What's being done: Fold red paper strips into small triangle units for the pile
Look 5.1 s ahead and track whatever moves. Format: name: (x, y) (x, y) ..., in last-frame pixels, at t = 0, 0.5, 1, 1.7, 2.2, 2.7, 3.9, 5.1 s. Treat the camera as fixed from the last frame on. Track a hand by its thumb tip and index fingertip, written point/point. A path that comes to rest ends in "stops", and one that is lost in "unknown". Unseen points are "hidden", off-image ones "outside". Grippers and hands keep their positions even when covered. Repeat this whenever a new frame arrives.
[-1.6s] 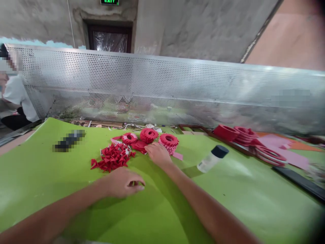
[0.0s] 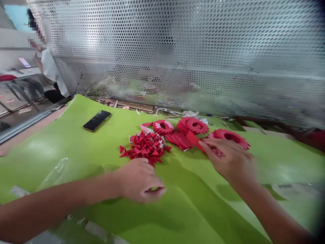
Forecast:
red paper strip: (195, 141) (159, 165) (159, 169) (153, 161) (152, 160) (151, 159) (154, 158) (149, 177)
left hand: (161, 189)/(149, 194) (155, 171)/(158, 166) (152, 169)/(154, 168) (151, 162)/(150, 162) (149, 158)/(150, 155) (147, 156)/(151, 156) (151, 162)/(148, 165) (153, 170)/(149, 174)
right hand: (201, 143)/(200, 144) (165, 154)/(164, 163) (155, 158)/(157, 164) (156, 162)/(152, 160) (158, 160)/(154, 155) (158, 159)/(154, 157) (155, 161)/(155, 164) (150, 183)/(146, 182)

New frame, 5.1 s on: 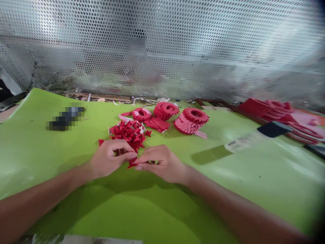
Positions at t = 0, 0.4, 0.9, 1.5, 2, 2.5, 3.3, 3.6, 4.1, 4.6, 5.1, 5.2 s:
red paper strip: (134, 162) (133, 160) (137, 156) (136, 149) (137, 153) (137, 153) (136, 156) (136, 155) (140, 149) (155, 134) (157, 138) (156, 138)
pile of red and white paper triangles: (128, 133) (128, 133) (128, 133) (128, 133) (128, 133) (128, 133) (128, 133) (128, 133) (128, 133) (128, 133) (118, 126) (117, 125)
left hand: (136, 154)/(133, 160) (134, 153)/(135, 159) (135, 152)/(135, 158) (133, 149)/(135, 150) (134, 150)/(134, 155) (136, 152)/(132, 155) (139, 159)/(134, 162) (139, 159)/(133, 162) (134, 154)/(132, 154) (144, 173)/(146, 167) (133, 148)/(133, 138) (131, 146)/(132, 137)
right hand: (135, 167)/(131, 168) (134, 161)/(136, 167) (137, 154)/(139, 160) (137, 147)/(136, 149) (137, 148)/(138, 152) (139, 146)/(137, 145) (134, 169)/(129, 155) (135, 167)/(130, 158) (144, 150)/(142, 151) (153, 135)/(150, 135) (153, 137)/(153, 140) (153, 137)/(153, 141)

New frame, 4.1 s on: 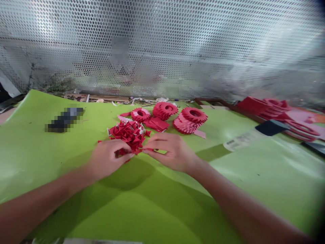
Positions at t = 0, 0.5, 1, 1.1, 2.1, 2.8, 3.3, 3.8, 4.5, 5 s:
red paper strip: (139, 150) (154, 134) (156, 138) (155, 138) (151, 137) (137, 152) stops
pile of red and white paper triangles: (127, 133) (127, 133) (117, 127) stops
left hand: (133, 155)/(131, 154) (143, 173)/(146, 168) (132, 149)/(132, 138) (130, 146)/(131, 137) (141, 162)/(145, 147) (129, 152)/(133, 152) (131, 161)/(137, 156) (129, 162)/(135, 157) (132, 163)/(139, 156) (133, 163)/(139, 155)
right hand: (143, 150)/(141, 152) (152, 135)/(149, 135) (152, 137)/(152, 140) (152, 137)/(152, 141) (150, 131)/(148, 138) (144, 155)/(139, 156) (142, 152)/(142, 153) (141, 148)/(142, 149) stops

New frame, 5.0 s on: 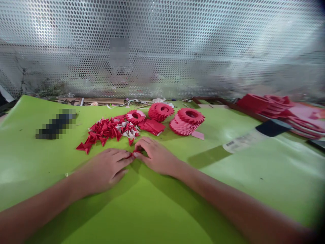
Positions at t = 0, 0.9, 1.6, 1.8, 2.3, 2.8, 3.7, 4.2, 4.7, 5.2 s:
red paper strip: (134, 155) (128, 149) (132, 162) (129, 165) (128, 167) (130, 169) (131, 169) (133, 170) (130, 167) (131, 162)
left hand: (127, 169)/(134, 159) (126, 155)/(122, 162) (130, 163)/(128, 173) (130, 161)/(126, 172) (129, 161)/(124, 172) (130, 159)/(124, 172) (131, 158)/(122, 171) (130, 160)/(121, 173) (128, 159)/(124, 172) (129, 158)/(123, 170)
right hand: (135, 153)/(137, 153) (134, 153)/(137, 154) (135, 155)/(133, 156) (137, 158)/(131, 160) (139, 166)/(131, 168) (137, 166)/(131, 163) (130, 159)/(138, 170) (130, 162)/(138, 171) (129, 166)/(135, 168) (134, 160)/(136, 158)

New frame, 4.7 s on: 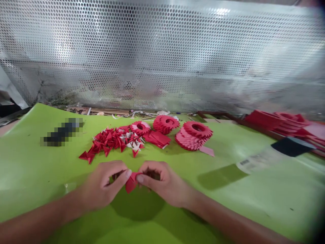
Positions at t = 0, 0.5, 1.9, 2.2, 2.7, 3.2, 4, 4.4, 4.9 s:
red paper strip: (132, 182) (134, 175) (134, 184) (135, 171) (132, 178) (135, 180) (134, 173) (133, 166) (132, 168)
left hand: (131, 172)/(125, 187) (132, 171)/(125, 184) (135, 177)/(128, 186) (131, 171)/(127, 179) (132, 170)/(127, 184) (135, 179)/(132, 185) (129, 173)/(134, 166) (130, 170)/(129, 174) (131, 171)/(131, 169)
right hand: (131, 179)/(138, 183) (137, 173)/(140, 171) (136, 176)/(137, 178) (131, 187)/(133, 175) (140, 176)/(136, 179) (141, 182)/(135, 174) (139, 173)/(136, 167) (142, 177)/(141, 176) (139, 176)/(132, 178)

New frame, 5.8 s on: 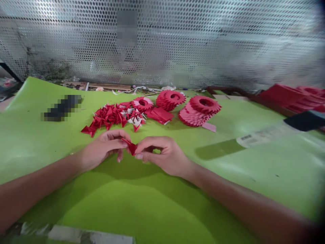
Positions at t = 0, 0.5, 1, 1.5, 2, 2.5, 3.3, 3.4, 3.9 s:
red paper strip: (132, 147) (136, 144) (137, 141) (134, 144) (134, 148) stops
left hand: (132, 148)/(129, 146) (133, 143)/(133, 138) (135, 145)/(129, 159) (133, 145)/(125, 156) (137, 151)/(126, 159) (137, 152)/(129, 161) (132, 144)/(129, 154) (132, 144)/(128, 155) (132, 146)/(126, 157)
right hand: (134, 157)/(133, 156) (135, 150)/(138, 144) (132, 151)/(136, 141) (135, 144)/(136, 152) (134, 147)/(140, 157) (133, 147)/(138, 157) (137, 144)/(140, 156) (141, 138)/(140, 153) (137, 142)/(140, 151)

